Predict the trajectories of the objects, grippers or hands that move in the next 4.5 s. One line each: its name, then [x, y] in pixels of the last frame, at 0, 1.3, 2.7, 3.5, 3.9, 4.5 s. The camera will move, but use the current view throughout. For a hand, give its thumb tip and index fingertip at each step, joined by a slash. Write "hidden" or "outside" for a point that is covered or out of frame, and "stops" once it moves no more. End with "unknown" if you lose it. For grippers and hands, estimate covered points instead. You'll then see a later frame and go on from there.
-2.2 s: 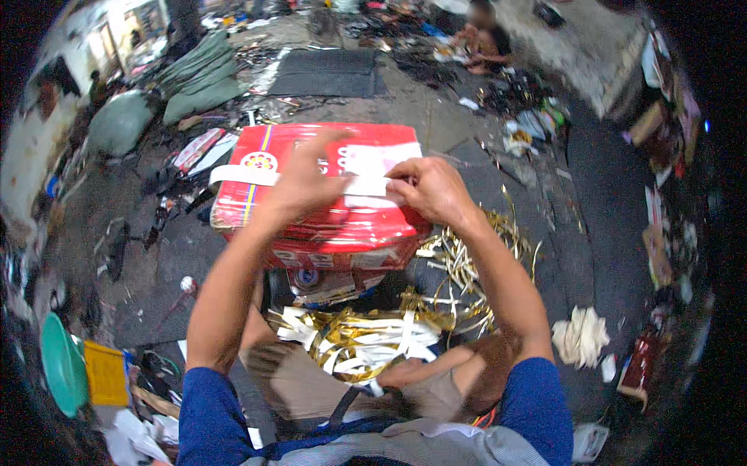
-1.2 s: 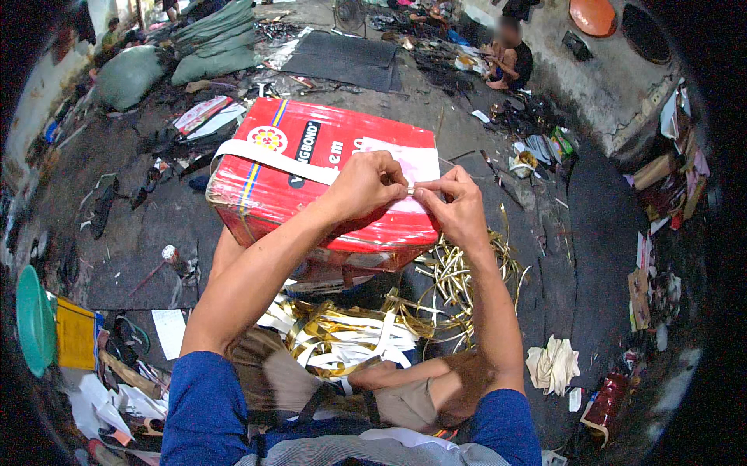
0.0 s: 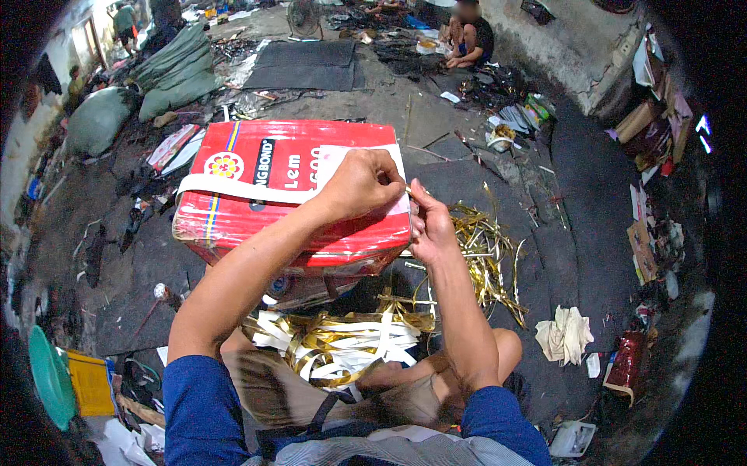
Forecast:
white and gold strip: [247, 190] [384, 213] [391, 233] hidden hidden hidden
white and gold strip: hidden hidden hidden [404, 340] [395, 367] [233, 207]
left hand: [398, 183]/[390, 183] [382, 187]/[379, 187] [385, 189]/[398, 177] [399, 352]/[397, 351] [375, 385]/[372, 380] [173, 183]/[166, 161]
right hand: [414, 177]/[415, 194] [383, 250]/[381, 257] [410, 279]/[419, 277] [438, 279]/[436, 268] [463, 357]/[473, 348] [397, 197]/[396, 194]

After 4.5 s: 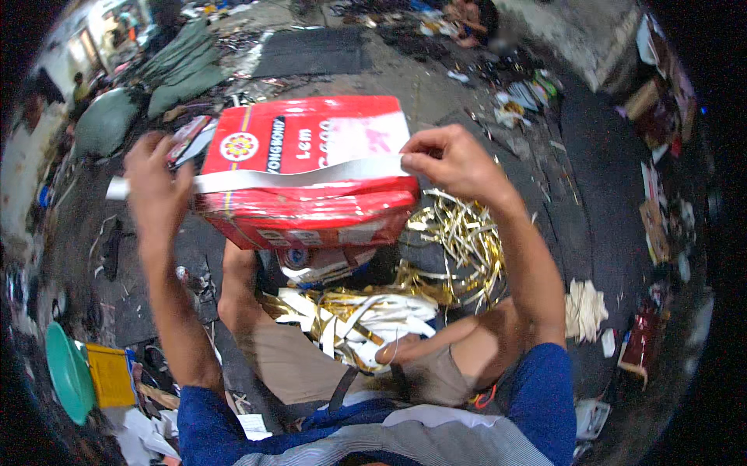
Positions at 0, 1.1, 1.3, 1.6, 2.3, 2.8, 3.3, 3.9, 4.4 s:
white and gold strip: [251, 179] [250, 171] [251, 173] [249, 170] [256, 175] [259, 176] [296, 171] [391, 186] [393, 204]
left hand: [191, 163]/[184, 143] [384, 163]/[379, 157] [379, 161]/[375, 157] [380, 157]/[375, 156] [403, 150]/[398, 153] [399, 147]/[394, 149] [398, 149]/[395, 151] [395, 153]/[394, 153] [392, 157]/[398, 152]
right hand: [407, 162]/[406, 160] [400, 165]/[400, 154] [397, 159]/[401, 152] [399, 156]/[412, 152] [419, 144]/[422, 161] [404, 120]/[410, 133] [401, 164]/[399, 173] [399, 235]/[400, 238] [406, 250]/[409, 252]

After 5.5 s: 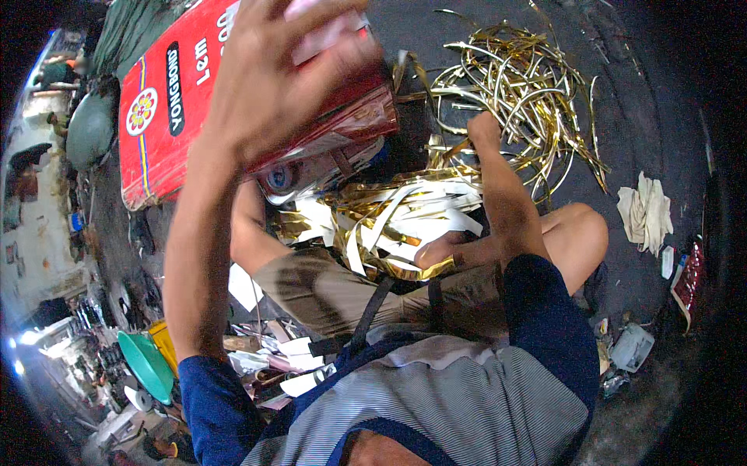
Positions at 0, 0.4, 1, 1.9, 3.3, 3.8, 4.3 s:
white and gold strip: [438, 116] [552, 76] hidden hidden hidden hidden hidden
white and gold strip: hidden [384, 231] [344, 297] [241, 262] [170, 129] [160, 117] [155, 127]
left hand: [368, 53]/[379, 8] [389, 230]/[375, 225] [364, 294]/[360, 258] [258, 253]/[257, 219] [326, 29]/[325, 21] [309, 32]/[307, 24] [305, 20]/[302, 21]
right hand: [483, 115]/[486, 117] [563, 45]/[562, 46] [454, 281]/[465, 254] [184, 177]/[253, 105] [356, 22]/[354, 7] [328, 20]/[331, 8] outside

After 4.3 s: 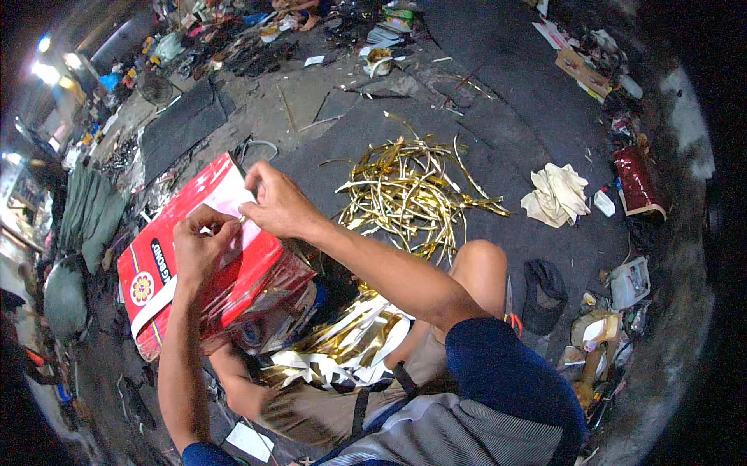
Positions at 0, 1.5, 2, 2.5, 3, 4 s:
white and gold strip: [158, 303] [286, 193] [305, 226] [319, 221] [376, 204] hidden
left hand: [231, 222]/[229, 223] [252, 202]/[250, 208] [248, 207]/[247, 209] [251, 220]/[257, 202] [347, 337]/[342, 327] [302, 360]/[309, 370]
right hand: [235, 202]/[252, 196] [335, 228]/[341, 231] [358, 253]/[362, 250] [375, 246]/[382, 241] [396, 172]/[393, 181] [351, 359]/[333, 346]

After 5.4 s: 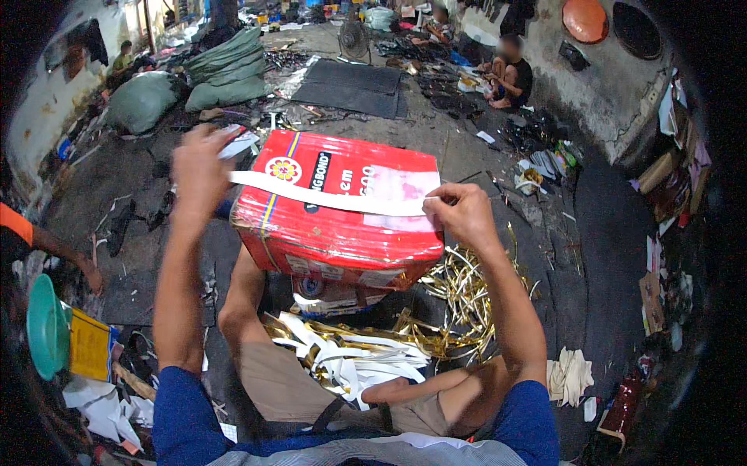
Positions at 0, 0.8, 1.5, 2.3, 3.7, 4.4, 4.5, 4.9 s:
white and gold strip: [306, 195] [291, 188] [289, 185] [299, 195] [416, 212] [412, 253] [416, 258] [417, 258]
left hand: [231, 161]/[226, 144] [409, 217]/[406, 211] [408, 203]/[405, 202] [432, 206]/[430, 203] [427, 205]/[422, 206] [424, 209]/[427, 208] [423, 211]/[429, 209] [422, 220]/[434, 207]
right hand: [428, 204]/[429, 197] [424, 220]/[424, 209] [425, 207]/[434, 200] [460, 194]/[445, 211] [411, 261]/[409, 268] [413, 302]/[414, 305] [416, 304]/[417, 307] [424, 308]/[425, 311]

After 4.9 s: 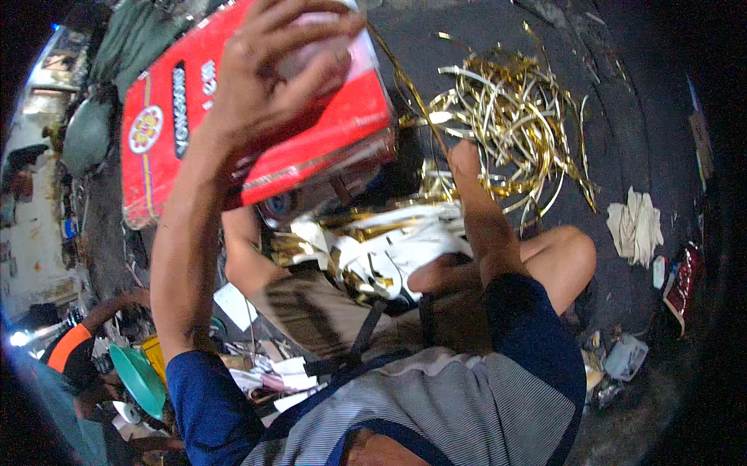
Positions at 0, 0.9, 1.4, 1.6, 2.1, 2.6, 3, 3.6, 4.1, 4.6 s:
white and gold strip: hidden [395, 291] [180, 180] [185, 118] [179, 120] [181, 111] [191, 104] [192, 103] [183, 115] [202, 107]
left hand: [349, 51]/[364, 21] [407, 294]/[401, 267] [125, 224]/[120, 211] [197, 92]/[168, 49] [335, 49]/[328, 40] [338, 51]/[335, 41] [335, 41]/[333, 40] [370, 23]/[365, 21] [375, 18]/[368, 17] [352, 27]/[348, 30]
right hand: [459, 148]/[461, 151] [417, 285]/[412, 246] [385, 69]/[385, 62] [337, 37]/[344, 13] [352, 45]/[355, 32] [361, 43]/[360, 29] [370, 34]/[375, 25] [393, 4]/[413, 26] outside/[401, 16] outside/[384, 9]

